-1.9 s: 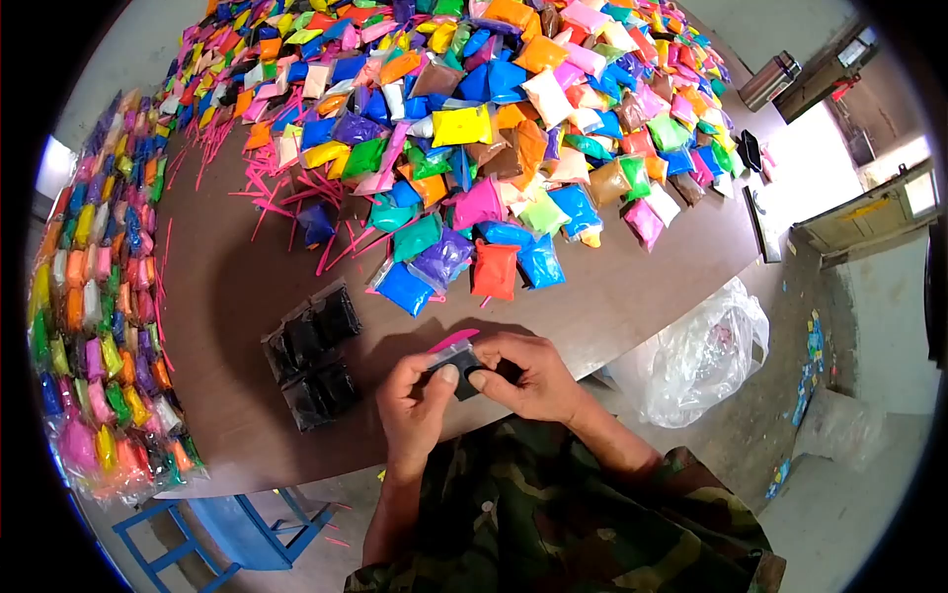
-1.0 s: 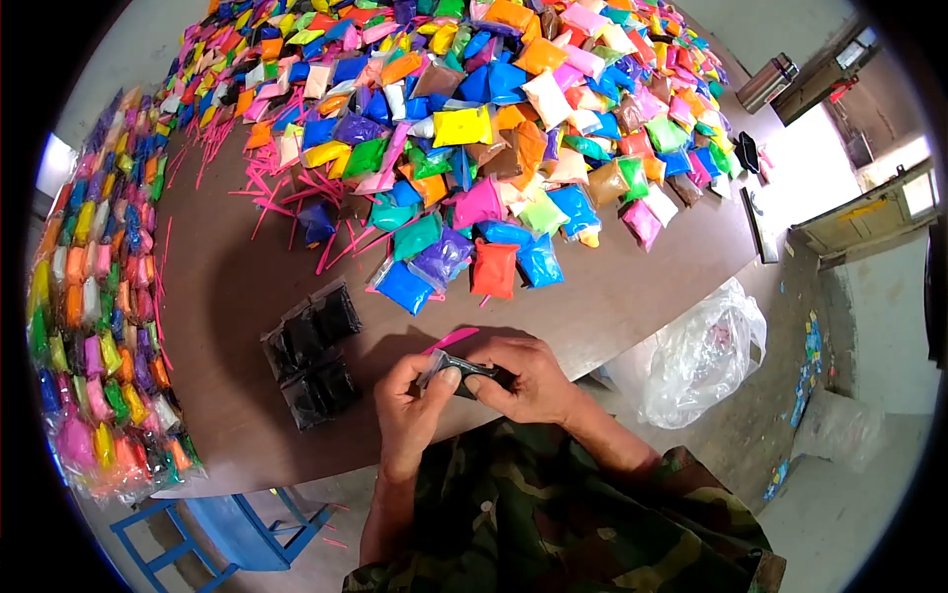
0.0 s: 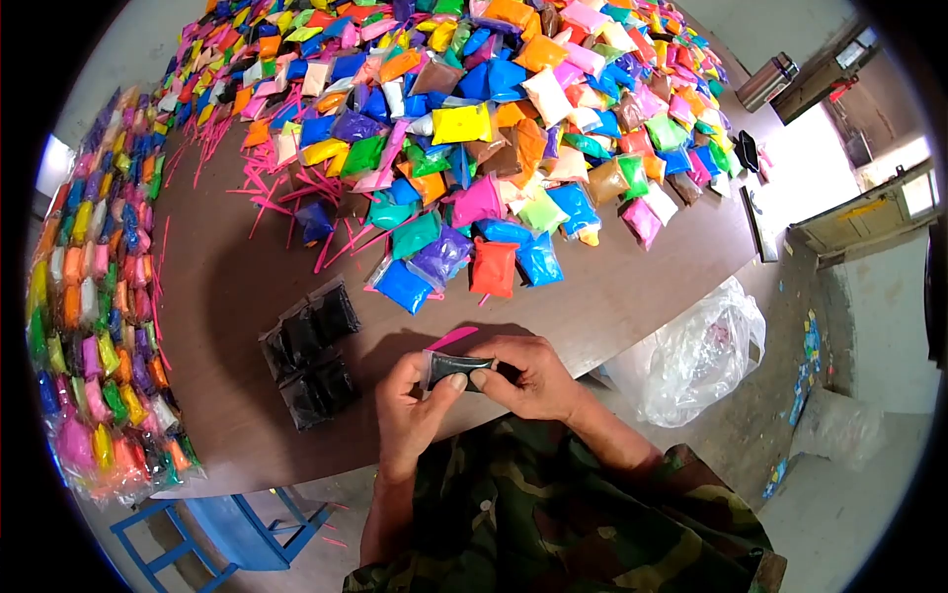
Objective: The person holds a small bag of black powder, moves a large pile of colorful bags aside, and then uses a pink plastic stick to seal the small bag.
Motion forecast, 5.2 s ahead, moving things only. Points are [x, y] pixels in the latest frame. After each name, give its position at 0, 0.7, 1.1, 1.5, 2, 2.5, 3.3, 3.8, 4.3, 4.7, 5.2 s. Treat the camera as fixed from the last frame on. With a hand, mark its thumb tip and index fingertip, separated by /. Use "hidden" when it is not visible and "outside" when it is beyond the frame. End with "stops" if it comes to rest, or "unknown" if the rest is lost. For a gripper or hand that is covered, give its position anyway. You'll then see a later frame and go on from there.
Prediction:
left hand: [459, 375]/[451, 366] [455, 376]/[450, 365] [466, 378]/[457, 358] [461, 376]/[447, 347] [461, 390]/[453, 367] [466, 395]/[459, 376] [451, 387]/[450, 376] [446, 379]/[445, 372] [457, 391]/[452, 377] [453, 385]/[449, 369] [449, 381]/[445, 364]

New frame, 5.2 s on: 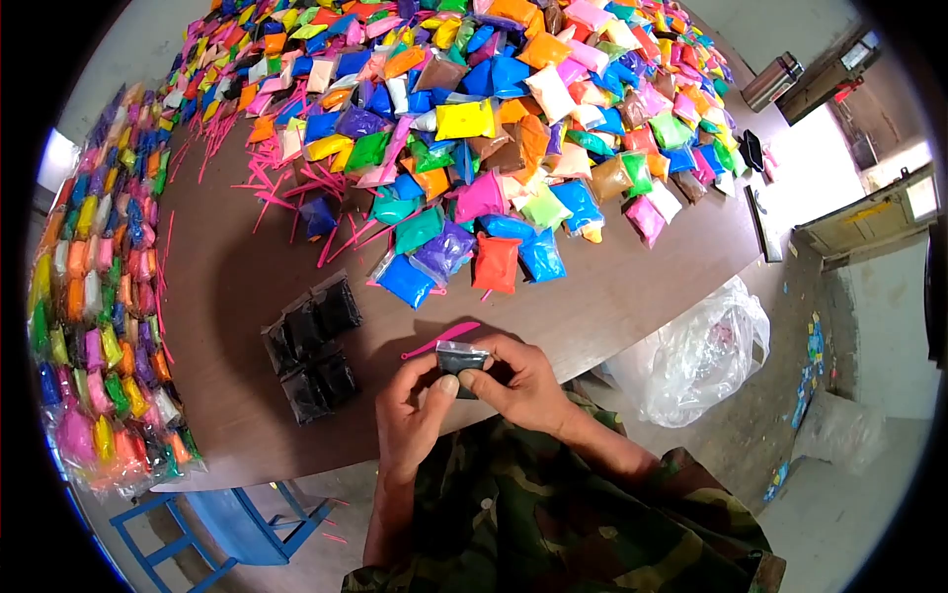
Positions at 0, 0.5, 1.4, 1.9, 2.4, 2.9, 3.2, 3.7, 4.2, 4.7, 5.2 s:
small bag of black powder: [461, 365] [465, 360] [448, 362] [451, 373] [455, 383] [448, 394] [411, 392] [337, 386] [319, 387] [320, 385] hidden
left hand: [450, 376]/[446, 359] [458, 386]/[451, 372] [446, 378]/[444, 368] [444, 381]/[442, 371] [445, 383]/[443, 370] [442, 413]/[435, 396] [413, 417]/[405, 402] [306, 441]/[307, 432] [283, 445]/[285, 439] [207, 289]/[211, 288] [224, 135]/[221, 146]
right hand: [465, 377]/[464, 357] [471, 367]/[468, 346] [466, 382]/[471, 367] [465, 382]/[468, 367] [466, 382]/[462, 369] [461, 400]/[455, 374] [422, 401]/[416, 368] [347, 391]/[346, 357] [327, 379]/[349, 367] [526, 311]/[538, 311] [568, 299]/[575, 289]

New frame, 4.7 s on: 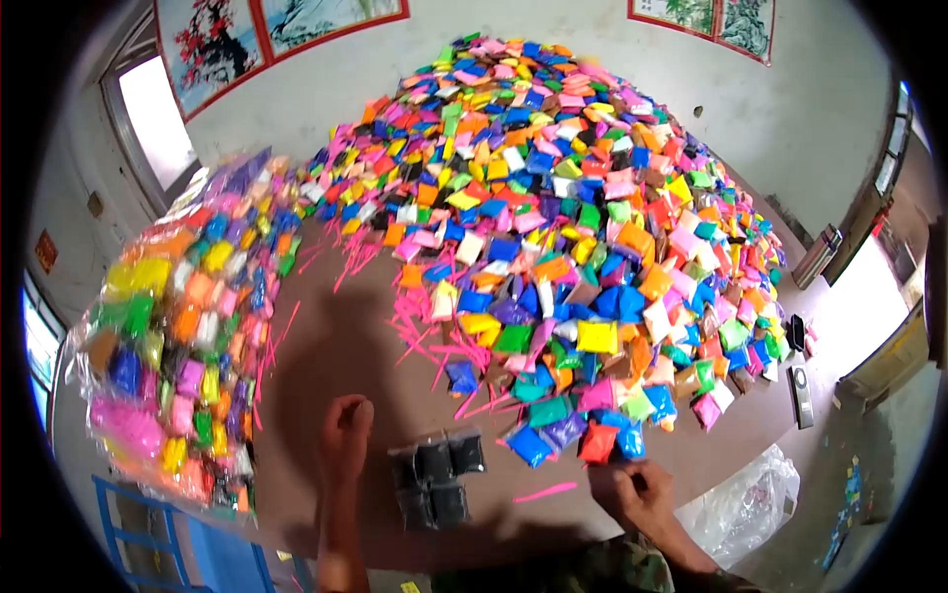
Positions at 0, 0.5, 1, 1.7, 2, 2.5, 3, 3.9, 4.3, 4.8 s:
left hand: [366, 405]/[365, 403] [375, 266]/[368, 272] [385, 201]/[389, 209] [518, 202]/[515, 202] [598, 220]/[594, 183] [403, 183]/[409, 189] [548, 158]/[544, 153] [421, 189]/[424, 195] [513, 191]/[514, 157] [634, 174]/[624, 150]
right hand: [617, 475]/[625, 476] [647, 468]/[652, 462] [646, 476]/[652, 471] [642, 465]/[647, 462] [642, 468]/[647, 462] [641, 463]/[645, 459] [643, 469]/[649, 467] stops

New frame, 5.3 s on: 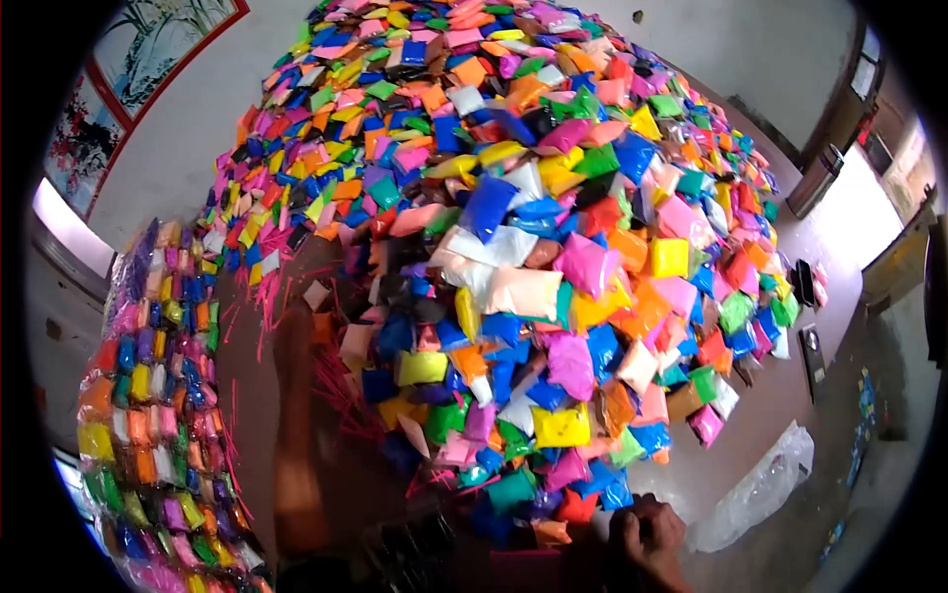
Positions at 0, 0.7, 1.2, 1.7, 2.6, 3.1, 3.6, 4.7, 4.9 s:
small bag of black powder: [406, 292] [406, 292] [406, 292] [416, 310] outside [542, 583] stops
left hand: [320, 303]/[323, 285] [346, 332]/[349, 310] [389, 446]/[383, 438] [407, 326]/[406, 289] outside/[524, 588] [532, 592]/[527, 580] [536, 585]/[532, 572] [536, 585]/[532, 575] [530, 580]/[526, 569]
right hand: [630, 517]/[639, 515] [561, 559]/[580, 534] [573, 562]/[588, 544] [555, 568]/[557, 554] outside/[542, 578] [544, 589]/[542, 577] [548, 588]/[544, 576] [545, 583]/[538, 568] [542, 587]/[544, 577]

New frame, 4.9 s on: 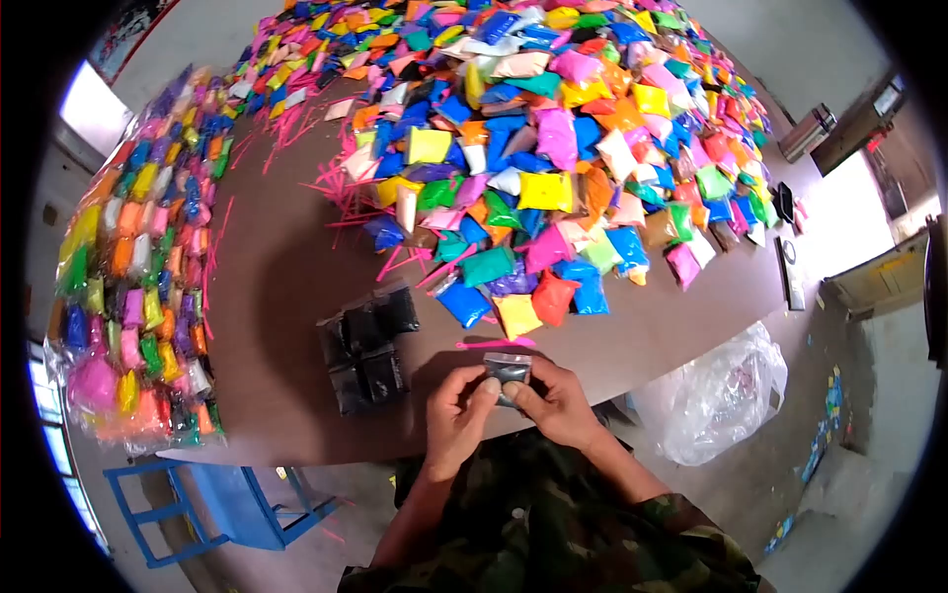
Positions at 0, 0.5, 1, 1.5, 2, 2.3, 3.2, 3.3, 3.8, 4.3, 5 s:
small bag of black powder: [507, 377] [500, 382] [478, 396] [472, 400] [485, 398] [481, 385] stops
pink plastic knife-shaped stick: [496, 344] [496, 344] [496, 344] [491, 355] [546, 360] stops
left hand: [492, 384]/[490, 371] [492, 383]/[488, 375] [468, 395]/[463, 398] [461, 398]/[456, 403] [475, 400]/[471, 398] [476, 404]/[475, 399] [478, 393]/[480, 390] [481, 396]/[478, 391] [483, 398]/[479, 392] stops
right hand: [506, 390]/[509, 382] [507, 390]/[517, 390] [506, 383]/[503, 361] [513, 368]/[503, 352] [499, 409]/[500, 398] [496, 400]/[504, 394] [500, 401]/[501, 385] [501, 404]/[499, 386] [497, 399]/[507, 398] [496, 396]/[498, 384] [495, 397]/[498, 387]

